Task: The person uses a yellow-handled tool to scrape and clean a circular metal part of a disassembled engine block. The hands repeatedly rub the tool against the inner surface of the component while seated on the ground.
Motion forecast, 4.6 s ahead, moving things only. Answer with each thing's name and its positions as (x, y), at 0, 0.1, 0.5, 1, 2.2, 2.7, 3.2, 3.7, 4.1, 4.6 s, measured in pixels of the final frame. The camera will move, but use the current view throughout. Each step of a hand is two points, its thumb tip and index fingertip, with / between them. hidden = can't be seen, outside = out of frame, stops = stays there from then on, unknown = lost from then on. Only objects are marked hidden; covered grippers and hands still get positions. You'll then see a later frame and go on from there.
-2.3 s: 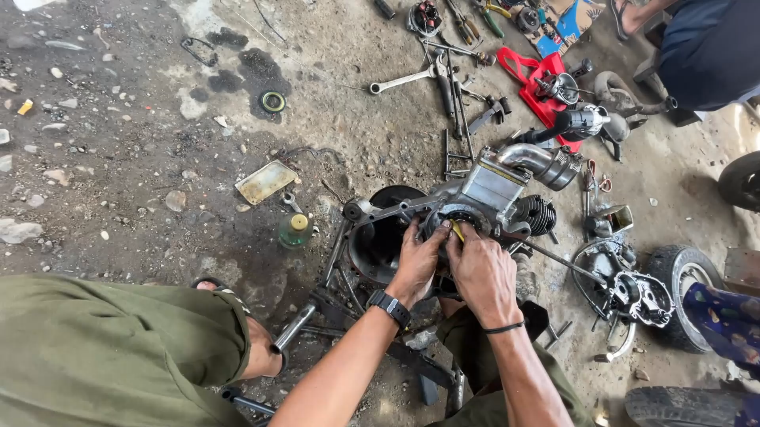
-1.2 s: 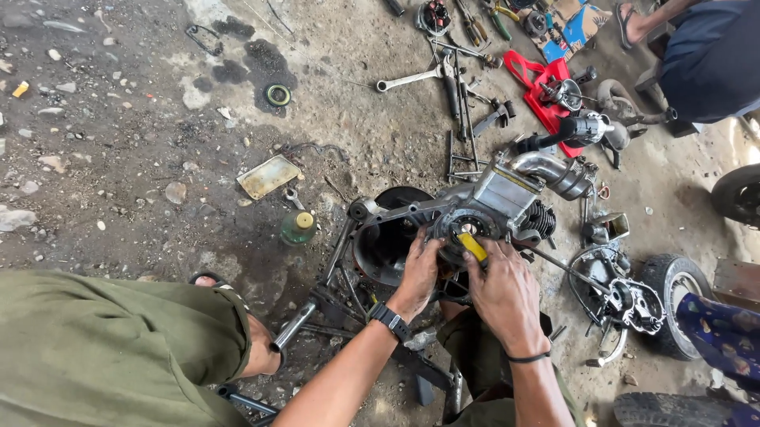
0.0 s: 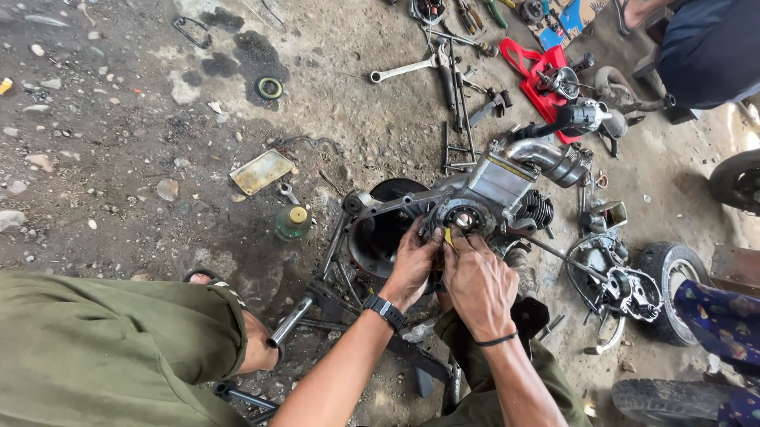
left hand: (443, 231)/(442, 216) (443, 230)/(441, 215) (440, 225)/(440, 213) (441, 232)/(440, 215) (443, 232)/(441, 217) (444, 224)/(441, 215) (453, 235)/(444, 223) (445, 230)/(446, 227) stops
right hand: (447, 245)/(451, 236) (448, 243)/(452, 240) (446, 239)/(451, 237) (447, 244)/(449, 228) (449, 247)/(448, 233) (448, 241)/(451, 225) (456, 253)/(468, 246) (458, 254)/(463, 245) (458, 251)/(465, 241) (456, 246)/(461, 237)

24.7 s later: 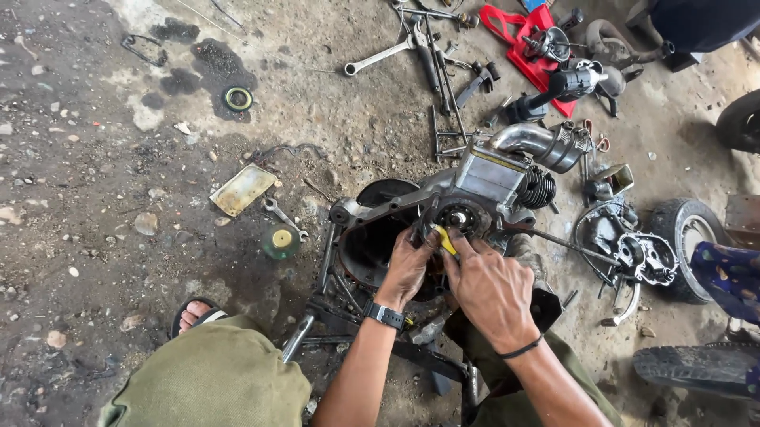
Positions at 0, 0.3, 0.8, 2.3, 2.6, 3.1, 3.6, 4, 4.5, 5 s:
yellow-handled utility knife: (446, 241) (448, 240) (449, 234) (449, 235) (463, 255) (482, 262) (490, 258) (500, 257) (436, 315) (433, 312)
left hand: (447, 220)/(444, 231) (446, 218)/(443, 230) (439, 216)/(441, 227) (438, 220)/(442, 229) (417, 257)/(404, 242) (407, 258)/(427, 217) (444, 299)/(431, 254) (443, 271)/(457, 266) (413, 303)/(408, 301) (354, 275)/(364, 284)
right hand: (446, 254)/(450, 237) (450, 253)/(454, 234) (451, 247)/(454, 230) (450, 252)/(455, 235) (466, 270)/(468, 255) (487, 275)/(490, 261) (495, 269)/(498, 255) (506, 269)/(502, 258) (440, 330)/(445, 312) (439, 329)/(443, 316)

